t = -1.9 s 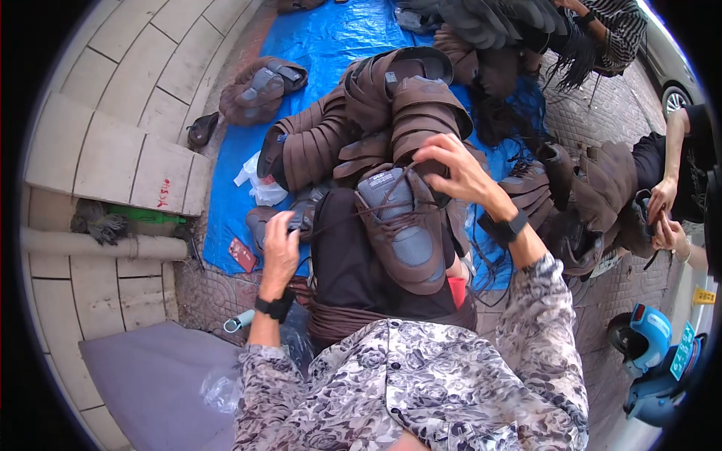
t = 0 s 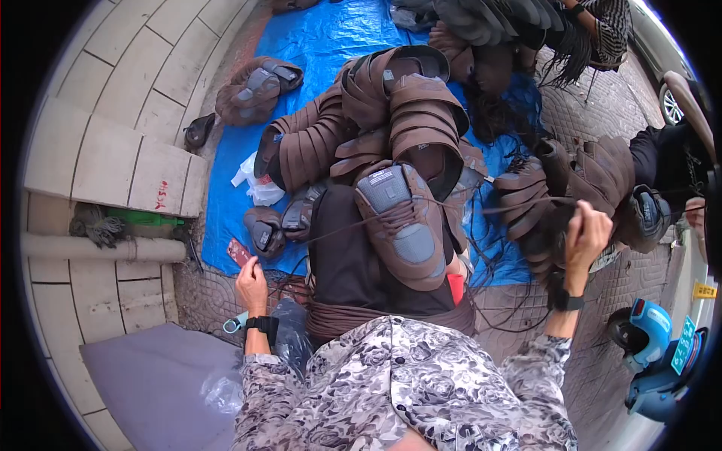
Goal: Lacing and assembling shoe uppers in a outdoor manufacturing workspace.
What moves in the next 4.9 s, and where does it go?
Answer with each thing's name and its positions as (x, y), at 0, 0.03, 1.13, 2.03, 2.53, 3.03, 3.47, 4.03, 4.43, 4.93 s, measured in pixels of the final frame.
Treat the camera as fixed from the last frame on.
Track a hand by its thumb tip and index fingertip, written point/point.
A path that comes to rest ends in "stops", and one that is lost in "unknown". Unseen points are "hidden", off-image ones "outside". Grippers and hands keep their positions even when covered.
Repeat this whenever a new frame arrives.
brown shoelace: (396, 214) (397, 214) (403, 212) (385, 226) (386, 226) (404, 208) (407, 209) (398, 212) (386, 223) (394, 221)
left hand: (255, 265)/(255, 260) (255, 258)/(256, 253) (406, 176)/(409, 180) (369, 217)/(371, 220) (370, 213)/(364, 211) (405, 187)/(408, 182) (406, 192)/(404, 186) (380, 195)/(375, 194) (368, 193)/(368, 186) (384, 196)/(379, 171)
right hand: (577, 204)/(578, 193) (571, 213)/(573, 202) (427, 190)/(430, 192) (390, 216)/(378, 205) (377, 210)/(374, 205) (422, 179)/(411, 164) (426, 192)/(409, 171) (393, 202)/(388, 192) (401, 238)/(399, 233) (403, 195)/(401, 189)

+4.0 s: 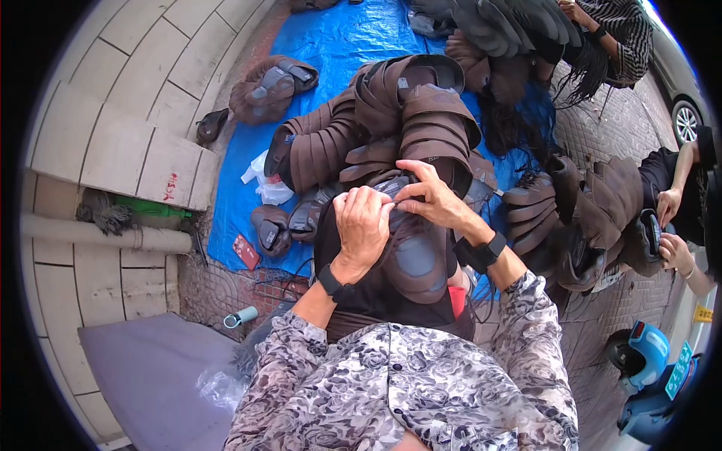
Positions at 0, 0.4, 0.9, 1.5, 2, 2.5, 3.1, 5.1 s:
brown shoelace: (405, 222) (392, 233) (401, 230) (403, 226) (399, 229) (394, 227) (396, 226) (402, 224)
left hand: (388, 204)/(384, 202) (376, 201)/(377, 194) (392, 205)/(389, 179) (392, 203)/(385, 178) (375, 186)/(374, 164) (389, 201)/(386, 197) (393, 202)/(390, 200) (369, 211)/(361, 196)
right hand: (400, 211)/(397, 201) (406, 249)/(405, 244) (411, 205)/(410, 199) (412, 203)/(410, 196) (393, 200)/(394, 193) (403, 242)/(407, 234) (402, 235)/(403, 229) (426, 191)/(423, 180)

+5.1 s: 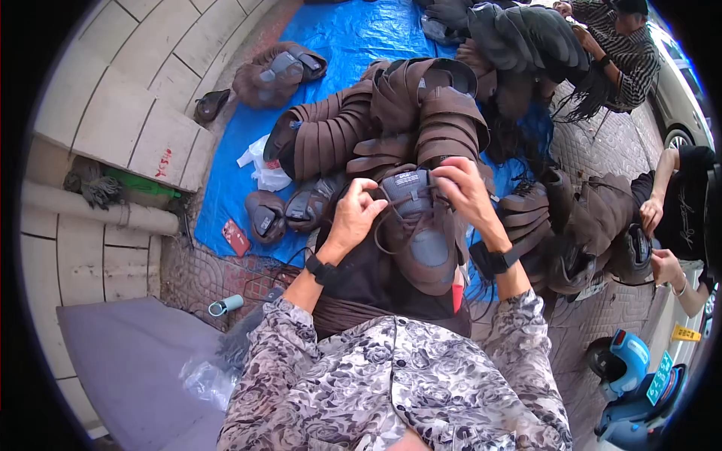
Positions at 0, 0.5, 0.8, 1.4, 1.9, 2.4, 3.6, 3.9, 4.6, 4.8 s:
left hand: (381, 202)/(374, 186) (388, 193)/(390, 183) (393, 194)/(385, 197) (312, 278)/(315, 273) (322, 178)/(323, 174) (422, 167)/(425, 170) (381, 203)/(385, 205) (386, 206)/(387, 211) (382, 205)/(376, 197) (390, 206)/(385, 205)
right hand: (438, 188)/(436, 177) (429, 189)/(428, 180) (505, 161)/(507, 162) (539, 199)/(539, 192) (451, 193)/(449, 190) (442, 193)/(441, 196) (400, 189)/(394, 181) (405, 199)/(399, 192) (406, 188)/(407, 188) (471, 134)/(473, 133)

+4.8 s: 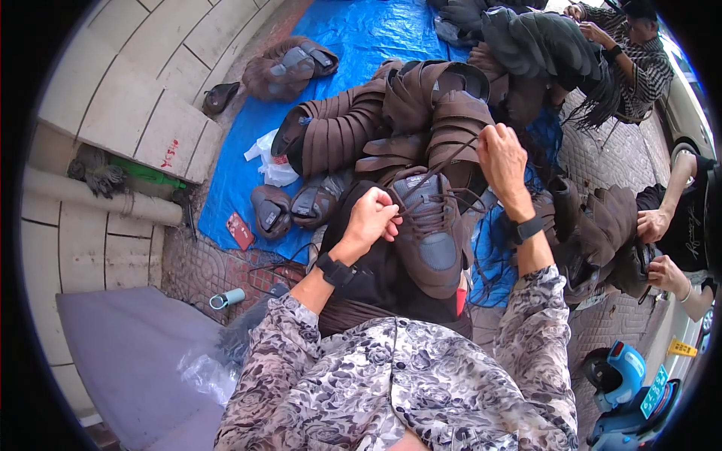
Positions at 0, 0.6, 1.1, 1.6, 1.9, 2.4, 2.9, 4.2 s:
left hand: (396, 208)/(391, 206) (423, 197)/(424, 196) (431, 193)/(429, 189) (293, 150)/(288, 154) (341, 133)/(340, 131) (385, 150)/(382, 143) (383, 150)/(377, 141) (423, 177)/(428, 175)
right hand: (481, 138)/(483, 137) (457, 158)/(457, 137) (440, 198)/(431, 181) (440, 176)/(432, 171) (487, 166)/(482, 156) (410, 153)/(405, 151) (392, 163)/(390, 159) (424, 214)/(419, 207)

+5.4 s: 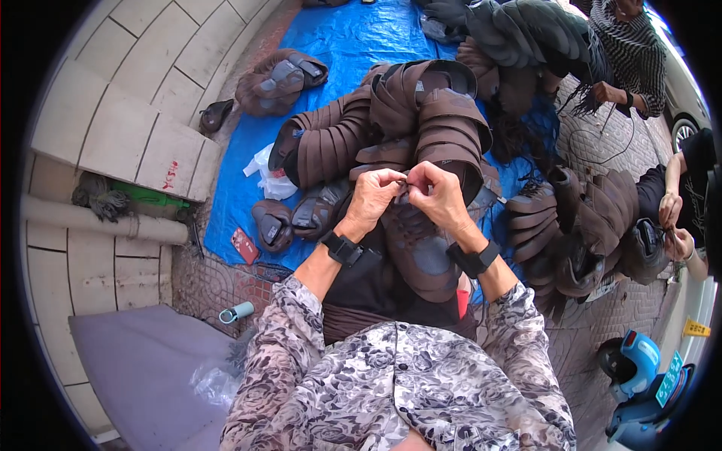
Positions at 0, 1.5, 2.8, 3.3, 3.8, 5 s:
brown and grey shoe upper: (421, 241) (423, 242) (424, 238) (414, 226) (454, 203) hidden
brown and grey shoe upper: hidden hidden hidden hidden (422, 239) (438, 218)
stack of nested brown shoe uppers: (450, 135) (450, 135) (450, 135) (450, 135) (450, 135) (447, 117)
left hand: (405, 185)/(409, 178) (405, 191)/(405, 183) (397, 311)/(407, 282) (396, 306)/(418, 278) (382, 265)/(401, 234) (414, 160)/(398, 138)
right hand: (413, 188)/(411, 178) (416, 176)/(411, 175) (385, 200)/(397, 189) (394, 168)/(398, 173) (476, 190)/(481, 197) (465, 185)/(466, 190)

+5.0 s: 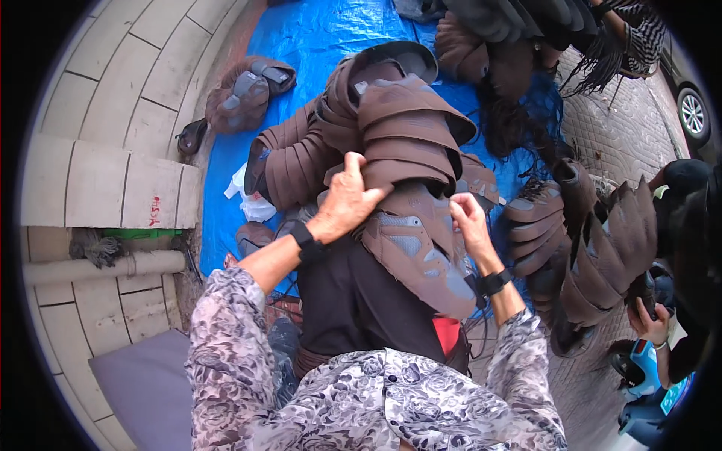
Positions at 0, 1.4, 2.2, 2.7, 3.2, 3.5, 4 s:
brown and grey shoe upper: (417, 248) (382, 286) (388, 301) (388, 295) (390, 288) (383, 299) (383, 299)
stack of nested brown shoe uppers: (411, 135) (419, 176) (395, 197) stops
brown shoelace: hidden hidden hidden hidden hidden (420, 376) (403, 386)
left hand: (382, 185)/(361, 160) (354, 214)/(360, 205) (373, 243)/(373, 233) (362, 245)/(361, 238) (357, 239)/(354, 225) (389, 418)/(395, 405) (390, 394)/(396, 383)
right hand: (451, 203)/(453, 207) (393, 273)/(402, 239) (399, 260)/(405, 226) (407, 226)/(409, 219) (420, 240)/(423, 230) (424, 381)/(425, 373) (414, 383)/(423, 378)

